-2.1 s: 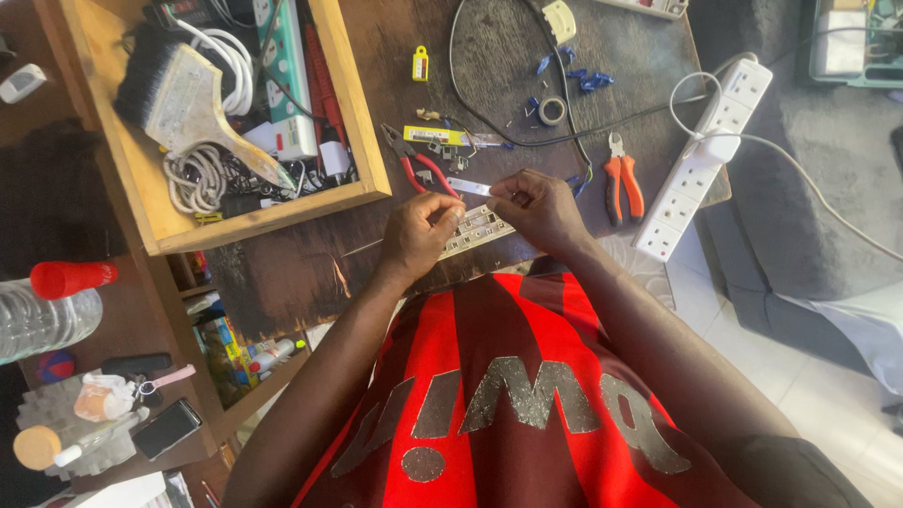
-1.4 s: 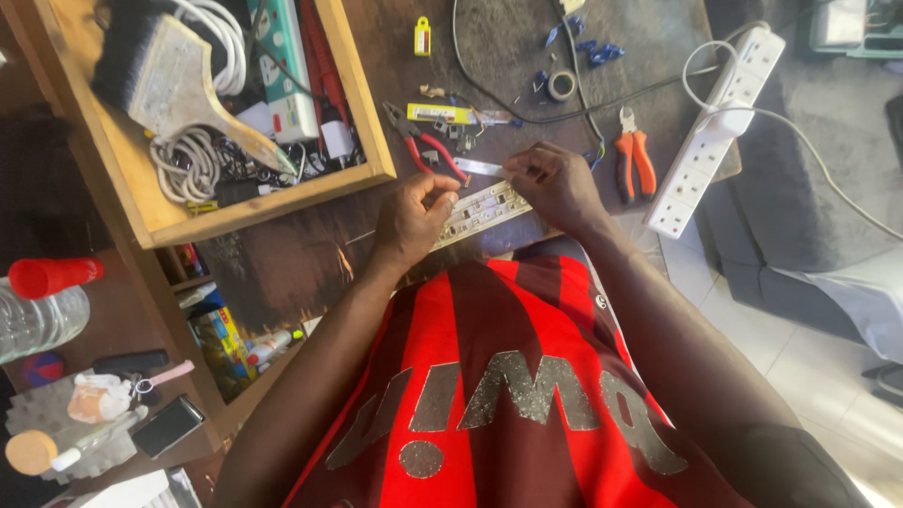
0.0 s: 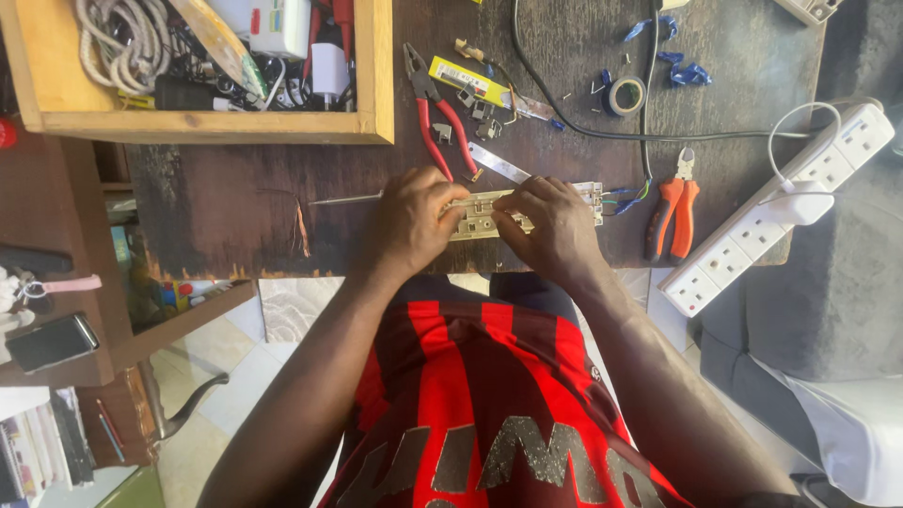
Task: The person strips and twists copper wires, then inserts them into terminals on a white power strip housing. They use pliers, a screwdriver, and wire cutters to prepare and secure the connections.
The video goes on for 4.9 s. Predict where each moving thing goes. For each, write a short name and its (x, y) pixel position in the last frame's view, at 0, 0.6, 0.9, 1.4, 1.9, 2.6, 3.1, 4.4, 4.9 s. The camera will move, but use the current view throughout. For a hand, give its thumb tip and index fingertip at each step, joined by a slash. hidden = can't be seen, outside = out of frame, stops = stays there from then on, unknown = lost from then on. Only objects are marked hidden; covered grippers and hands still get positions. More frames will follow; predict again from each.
opened white power strip housing: (494, 213) (505, 266) (505, 266) (492, 257) (482, 288) (496, 423) (498, 439) (508, 472) outside
left hand: (463, 212)/(462, 197) (454, 238)/(452, 234) (458, 234)/(459, 228) (460, 232)/(457, 225) (472, 253)/(470, 247) (489, 343)/(480, 321) (493, 343)/(486, 323) (495, 342)/(492, 325) (482, 332)/(489, 325)
right hand: (498, 220)/(502, 209) (523, 206)/(526, 197) (504, 198)/(513, 189) (511, 230)/(505, 205) (495, 242)/(499, 231) (500, 325)/(500, 310) (500, 322)/(502, 302) (510, 322)/(505, 315) (659, 256)/(647, 242)

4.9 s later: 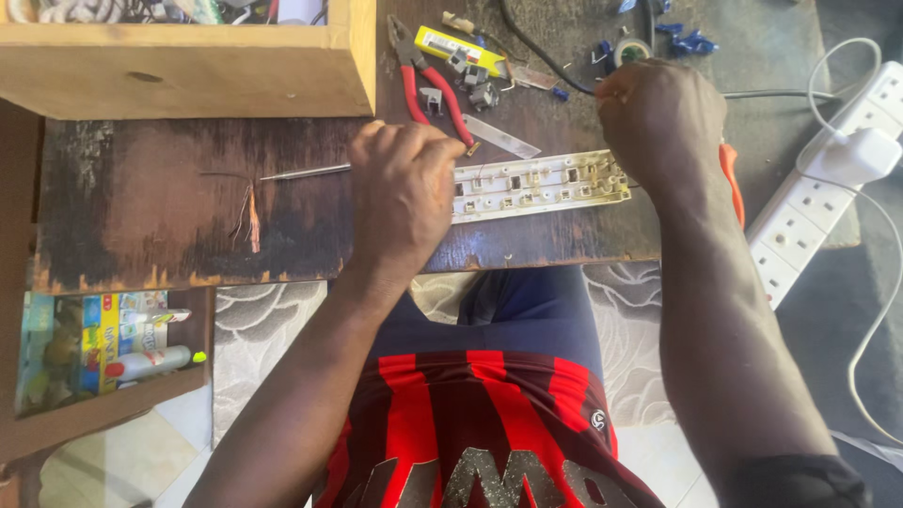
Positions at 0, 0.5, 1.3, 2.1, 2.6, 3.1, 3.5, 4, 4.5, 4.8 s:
red-handled cutting pliers: (422, 80) (422, 80) (429, 55) (543, 73) (553, 119) (574, 130) (566, 127) (539, 120) (517, 125) (512, 124)
opened white power strip housing: (505, 188) (467, 203) (467, 203) (467, 203) (467, 203) (490, 196) (489, 200) (480, 197) stops
left hand: (454, 158)/(460, 147) (383, 130)/(380, 111) (387, 146)/(391, 116) (471, 135)/(455, 98) (503, 207)/(486, 149) (462, 160)/(465, 160) (477, 168)/(469, 167) (466, 165)/(466, 162) (457, 165)/(453, 169) (460, 160)/(454, 166)
right hand: (614, 98)/(602, 93) (464, 102)/(472, 103) (448, 84)/(482, 91) (591, 33)/(592, 63) (604, 101)/(576, 44) (624, 113)/(607, 24) (596, 98)/(595, 19) (565, 92)/(560, 39) (542, 121)/(518, 59) (531, 121)/(508, 71)

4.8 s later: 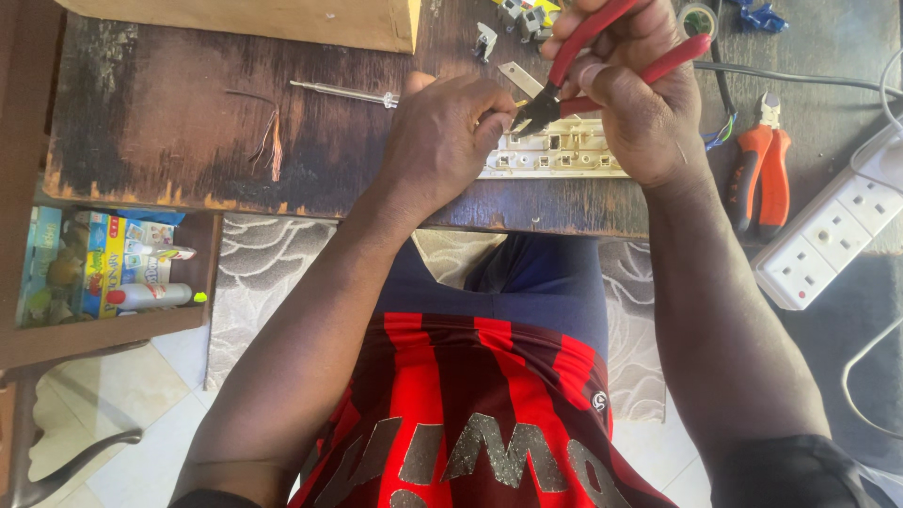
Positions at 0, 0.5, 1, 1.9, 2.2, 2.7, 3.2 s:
red-handled cutting pliers: (569, 89) (562, 87) (554, 84) (603, 26) (597, 21) (538, 77) (530, 80)
left hand: (512, 117)/(504, 123) (512, 114)/(506, 118) (515, 153)/(512, 114) (544, 122)/(540, 90) (543, 122)/(539, 100) (543, 126)/(530, 100) (544, 186)/(508, 115)
right hand: (599, 81)/(588, 19) (583, 62)/(573, 21) (561, 38)/(543, 49) (545, 2)/outside outside (521, 57)/(501, 34) (535, 27)/(523, 43)

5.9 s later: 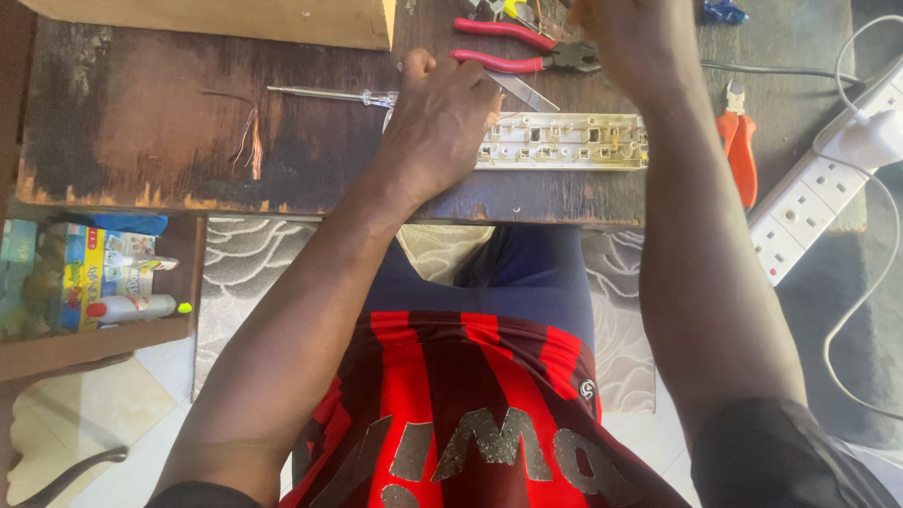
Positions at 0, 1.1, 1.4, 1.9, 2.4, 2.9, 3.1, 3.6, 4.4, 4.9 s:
opened white power strip housing: (519, 141) (502, 143) (499, 145) (509, 148) (515, 145) (517, 141) (517, 139) (539, 138) stops
stripped brown wire with copper strands: (254, 134) (254, 134) (254, 134) (254, 134) (254, 134) (254, 134) (254, 134) (251, 128) (269, 126) (415, 135)
left hand: (490, 111)/(488, 112) (484, 108)/(486, 111) (479, 123)/(485, 125) (490, 122)/(498, 121) (487, 134)/(487, 128) (495, 128)/(493, 124) (488, 127)/(494, 120) (285, 134)/(261, 120) (283, 123)/(281, 98) (402, 157)/(408, 150)

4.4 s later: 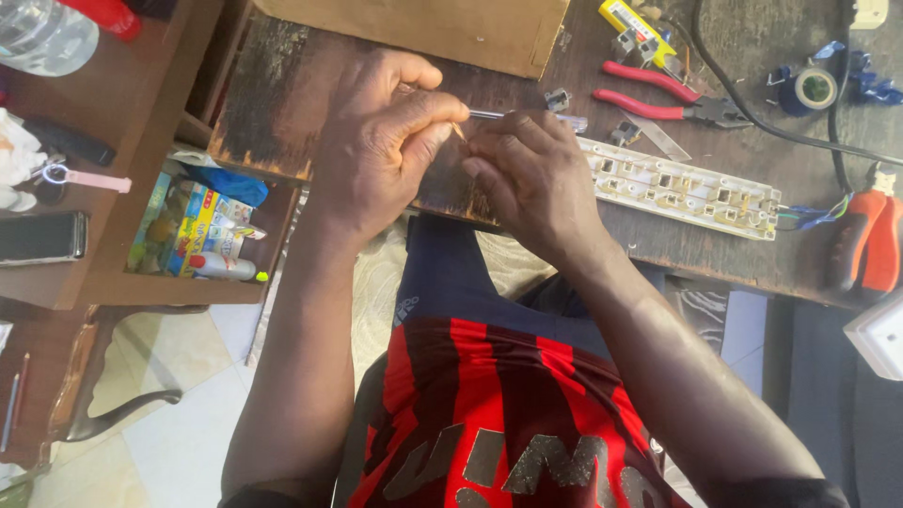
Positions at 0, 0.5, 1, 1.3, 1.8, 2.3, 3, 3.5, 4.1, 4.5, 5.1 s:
stripped brown wire with copper strands: (457, 130) (565, 160) (591, 169) (595, 175) (602, 180) (622, 177) (638, 174) (672, 167) (662, 167) (658, 167) (646, 175)
left hand: (451, 127)/(460, 106) (545, 177)/(548, 171) (573, 184)/(574, 184) (587, 184)/(585, 184) (589, 189)/(590, 189) (607, 183)/(606, 188) (621, 187)/(620, 190) (614, 176)/(612, 183) (586, 137)/(597, 130) (628, 164)/(613, 136) (619, 176)/(613, 181)
right hand: (469, 167)/(473, 143) (521, 215)/(531, 205) (562, 213)/(564, 212) (573, 218)/(573, 215) (593, 212)/(591, 212) (616, 209)/(612, 214) (620, 211)/(619, 209) (651, 192)/(642, 194) (645, 188)/(632, 195) (645, 191)/(630, 197) (667, 187)/(638, 195)

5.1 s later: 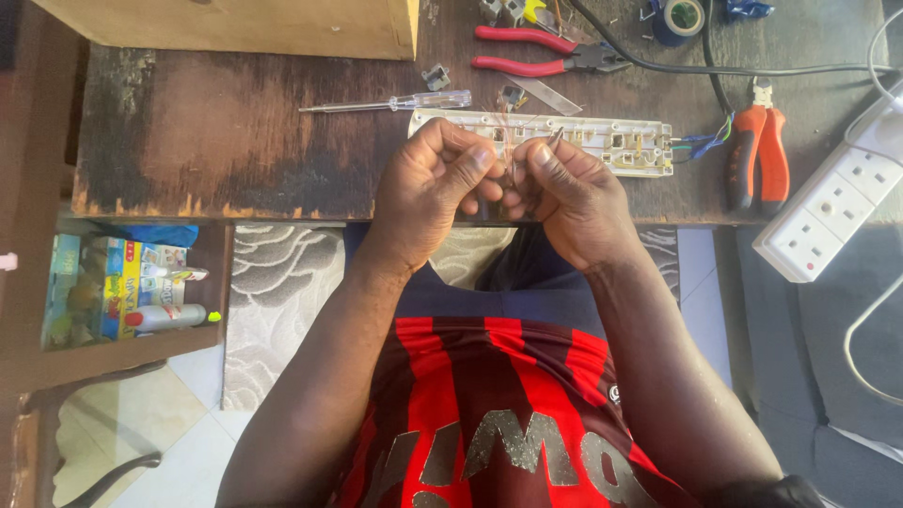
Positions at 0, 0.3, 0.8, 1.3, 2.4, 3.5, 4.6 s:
stripped brown wire with copper strands: (512, 144) (506, 144) (509, 134) (501, 132) stops
left hand: (486, 151)/(488, 156) (477, 146)/(480, 150) (480, 146)/(468, 147) (492, 154)/(493, 152) (480, 150)/(484, 156) stops
right hand: (544, 150)/(521, 164) (521, 171)/(512, 170) (523, 180)/(514, 180) (508, 180)/(515, 173) (508, 173)/(503, 169) (503, 175)/(503, 169) (502, 178)/(503, 172)

